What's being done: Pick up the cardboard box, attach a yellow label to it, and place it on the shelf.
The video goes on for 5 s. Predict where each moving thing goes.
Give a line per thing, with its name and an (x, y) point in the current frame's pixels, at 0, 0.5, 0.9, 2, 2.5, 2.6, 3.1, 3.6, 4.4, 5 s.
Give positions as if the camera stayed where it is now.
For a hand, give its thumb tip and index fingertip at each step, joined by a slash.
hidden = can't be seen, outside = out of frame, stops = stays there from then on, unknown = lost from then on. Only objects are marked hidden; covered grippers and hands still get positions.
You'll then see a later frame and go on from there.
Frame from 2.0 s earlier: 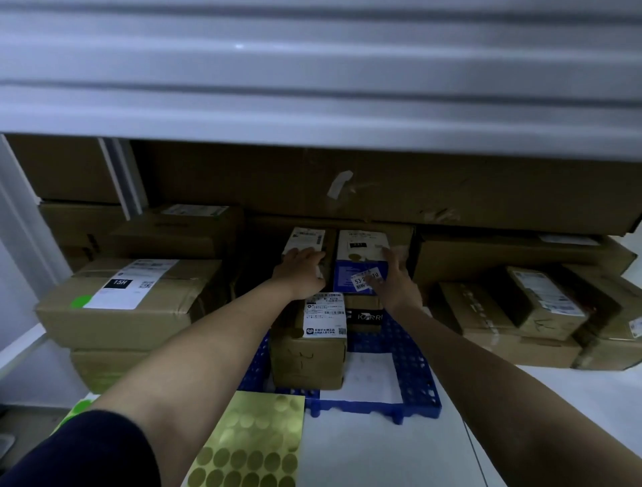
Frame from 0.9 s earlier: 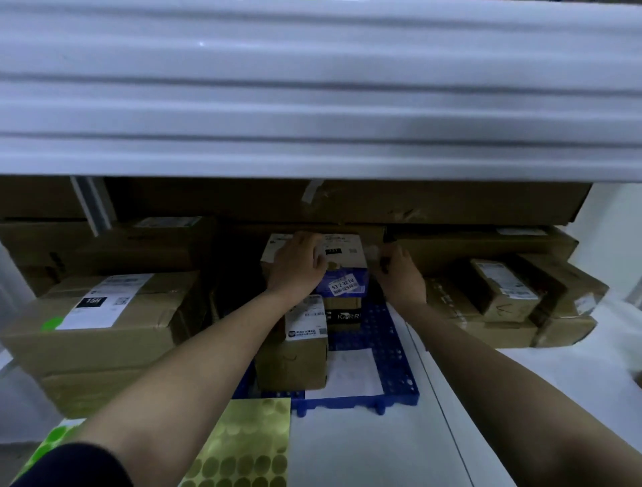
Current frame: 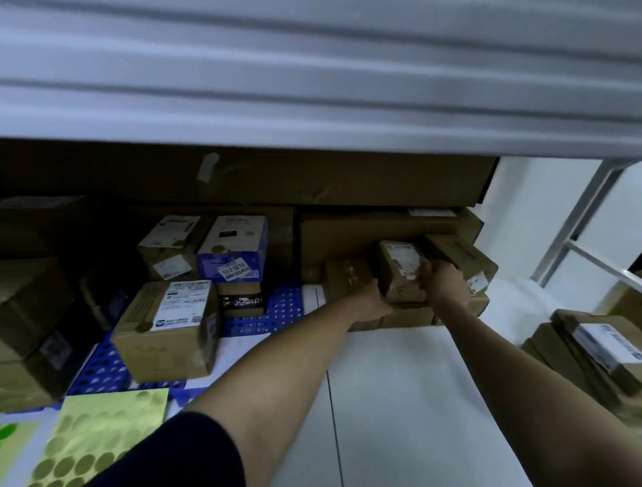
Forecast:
small taped brown parcel with white shipping label: (401, 270) (405, 269) (407, 268) (371, 264) (279, 311) (263, 317) (236, 312) (226, 303) (138, 320) (150, 330)
left hand: (393, 305)/(382, 280) (418, 292)/(384, 270) (417, 283)/(412, 282) (356, 292)/(361, 276) (252, 261)/(255, 278) (242, 274)/(249, 288) (212, 284)/(219, 298) (171, 257)/(216, 267) (59, 268)/(145, 260) (82, 278)/(149, 269)
right hand: (425, 258)/(424, 274) (427, 272)/(439, 266) (419, 276)/(426, 274) (406, 254)/(417, 251) (296, 257)/(290, 252) (271, 263)/(265, 255) (268, 247)/(265, 261) (241, 261)/(236, 274) (141, 286)/(201, 253) (169, 295)/(215, 269)

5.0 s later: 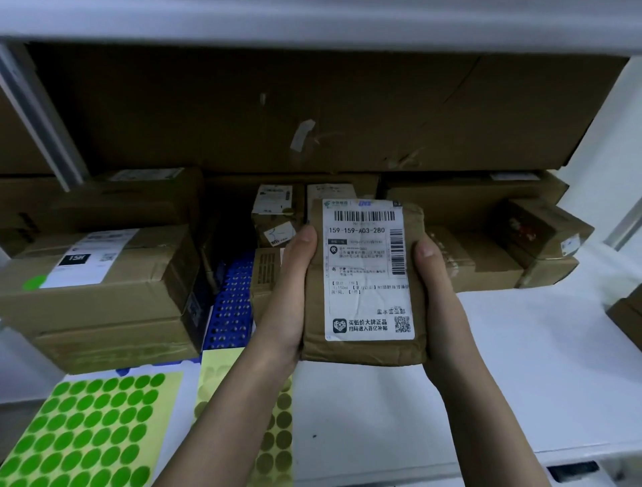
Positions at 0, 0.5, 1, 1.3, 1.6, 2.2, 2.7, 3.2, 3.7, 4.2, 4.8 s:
small taped brown parcel with white shipping label: (365, 281) (370, 364) (367, 398) stops
sheet of round yellow-gold stickers: (249, 422) (249, 422) (249, 422) (249, 422) (249, 422) (249, 422) (249, 422) (240, 426) (235, 421) (222, 420) (222, 432)
left hand: (313, 232)/(346, 227) (333, 318)/(361, 329) (330, 360)/(357, 369) (333, 361)/(356, 370) (332, 360)/(349, 368) (300, 355)/(308, 353) (240, 388)/(247, 366) (251, 434)/(246, 393) (216, 398)/(199, 366) (192, 381)/(198, 389) (214, 355)/(192, 326)
right hand: (411, 245)/(388, 228) (400, 328)/(371, 332) (386, 351)/(363, 364) (380, 346)/(365, 363) (379, 350)/(368, 363) (397, 335)/(396, 326) (268, 384)/(271, 364) (279, 392)/(292, 368) (287, 373)/(275, 386) (280, 370)/(275, 364) (267, 364)/(268, 339)

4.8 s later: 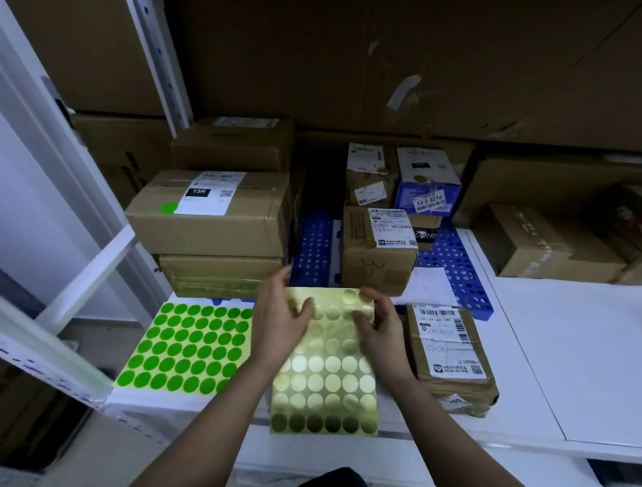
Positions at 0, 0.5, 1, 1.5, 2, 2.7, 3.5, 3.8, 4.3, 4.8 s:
sheet of round yellow-gold stickers: (325, 362) (332, 365) (334, 368) (334, 365) (330, 366) (333, 374) (306, 366) stops
round yellow-gold sticker: hidden hidden hidden (346, 291) (346, 290) (344, 297) (346, 326) (347, 328) (345, 316) (400, 330)
left hand: (310, 296)/(291, 267) (342, 289)/(344, 295) (340, 291)/(348, 290) (343, 294)/(349, 290) (339, 296)/(347, 289) (328, 300)/(343, 287) (322, 298)/(332, 296) (313, 349)/(332, 332) (336, 316)/(337, 318) (394, 329)/(395, 333)
right hand: (355, 312)/(359, 290) (349, 308)/(355, 284) (350, 299)/(355, 285) (351, 293)/(353, 289) (352, 291)/(356, 295) (352, 296)/(355, 299) (353, 325)/(352, 329) (355, 328)/(353, 331) (354, 315)/(351, 317) (406, 327)/(410, 331)

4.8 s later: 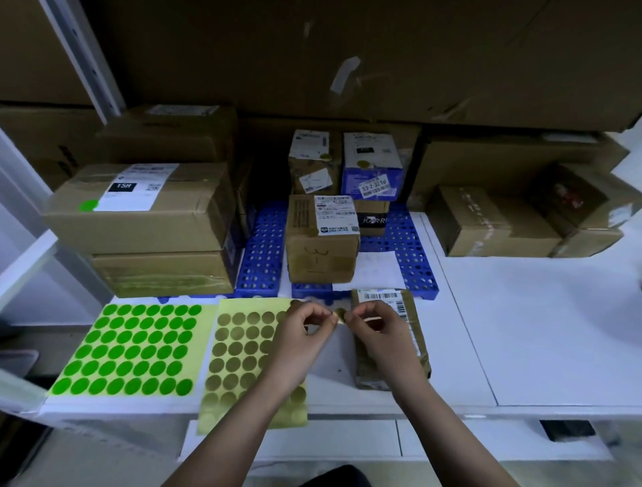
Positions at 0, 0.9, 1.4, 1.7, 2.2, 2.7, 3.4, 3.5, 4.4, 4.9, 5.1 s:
small taped brown parcel with white shipping label: (391, 334) (391, 334) (391, 334) (391, 334) (389, 337) (390, 338) (389, 339) (389, 339) (451, 248) (444, 213) (434, 207)
round yellow-gold sticker: (340, 316) (374, 353) (376, 354) (374, 351) (372, 354) (372, 356) (369, 354) (369, 355) (434, 244) (427, 209) (419, 205)
left hand: (335, 315)/(335, 320) (368, 342)/(366, 345) (369, 362)/(364, 355) (369, 360)/(363, 351) (371, 348)/(362, 318) (369, 355)/(360, 318) (367, 317)/(367, 312) (367, 318)/(376, 316) (437, 244)/(439, 254) (433, 222)/(430, 226) (430, 223)/(418, 224)
right hand: (346, 313)/(349, 317) (386, 343)/(385, 340) (383, 356)/(388, 355) (381, 363)/(389, 355) (379, 350)/(404, 307) (379, 347)/(403, 312) (415, 320)/(403, 320) (416, 321)/(400, 319) (479, 243)/(456, 248) (465, 209)/(458, 221) (452, 203)/(444, 219)

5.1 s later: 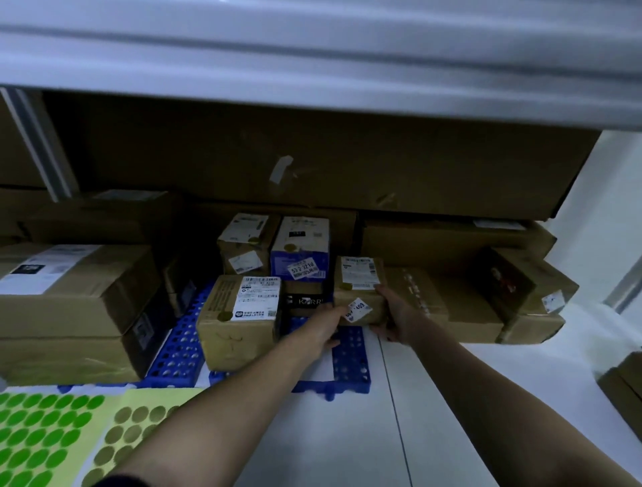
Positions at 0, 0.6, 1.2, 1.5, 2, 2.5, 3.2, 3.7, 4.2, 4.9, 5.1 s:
small taped brown parcel with white shipping label: (360, 289) (349, 288) stops
brown cardboard box with red tape and Taobao label: (530, 282) (530, 282) (530, 282) (530, 282) (530, 282) (530, 282) (535, 280) (530, 279) (525, 283) (411, 294) (375, 288)
left hand: (348, 307)/(343, 307) (347, 306)/(340, 308) (348, 304)/(342, 306) (351, 303)/(346, 301) (353, 297)/(356, 301) (426, 298)/(426, 306) (548, 304)/(509, 275) (564, 290)/(553, 290) (537, 275)/(533, 285) (397, 296)/(403, 303) (357, 285)/(362, 293)
right hand: (371, 287)/(369, 302) (361, 289)/(363, 298) (357, 294)/(360, 297) (354, 295)/(363, 295) (391, 282)/(390, 284) (481, 284)/(467, 303) (565, 286)/(594, 289) (558, 282)/(566, 282) (574, 258)/(564, 278) (429, 300)/(457, 278) (371, 315)/(412, 279)

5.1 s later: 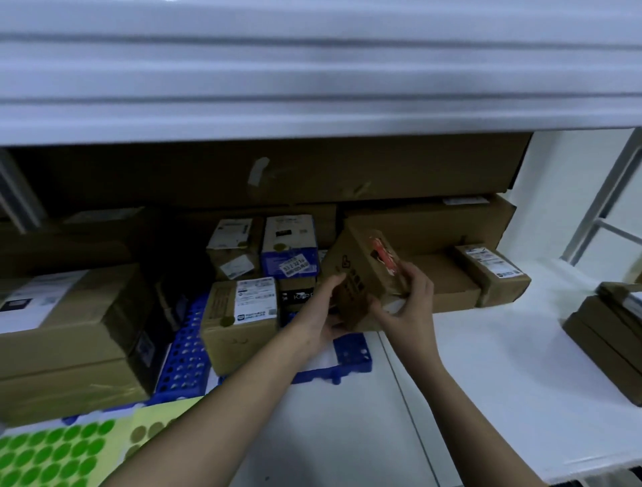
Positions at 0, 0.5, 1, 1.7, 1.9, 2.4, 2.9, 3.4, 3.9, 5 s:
brown cardboard box with red tape and Taobao label: (363, 274) (267, 264) (255, 295) (255, 302) (246, 298) (245, 308) (244, 318) (282, 414) (291, 440) (304, 432)
left hand: (347, 274)/(352, 280) (263, 260)/(275, 264) (219, 284)/(272, 294) (217, 269)/(238, 255) (204, 252)/(223, 239) unknown
right hand: (364, 298)/(396, 261) (263, 317)/(302, 257) (288, 256)/(279, 267) (299, 251)/(269, 257) (292, 264)/(282, 252) unknown

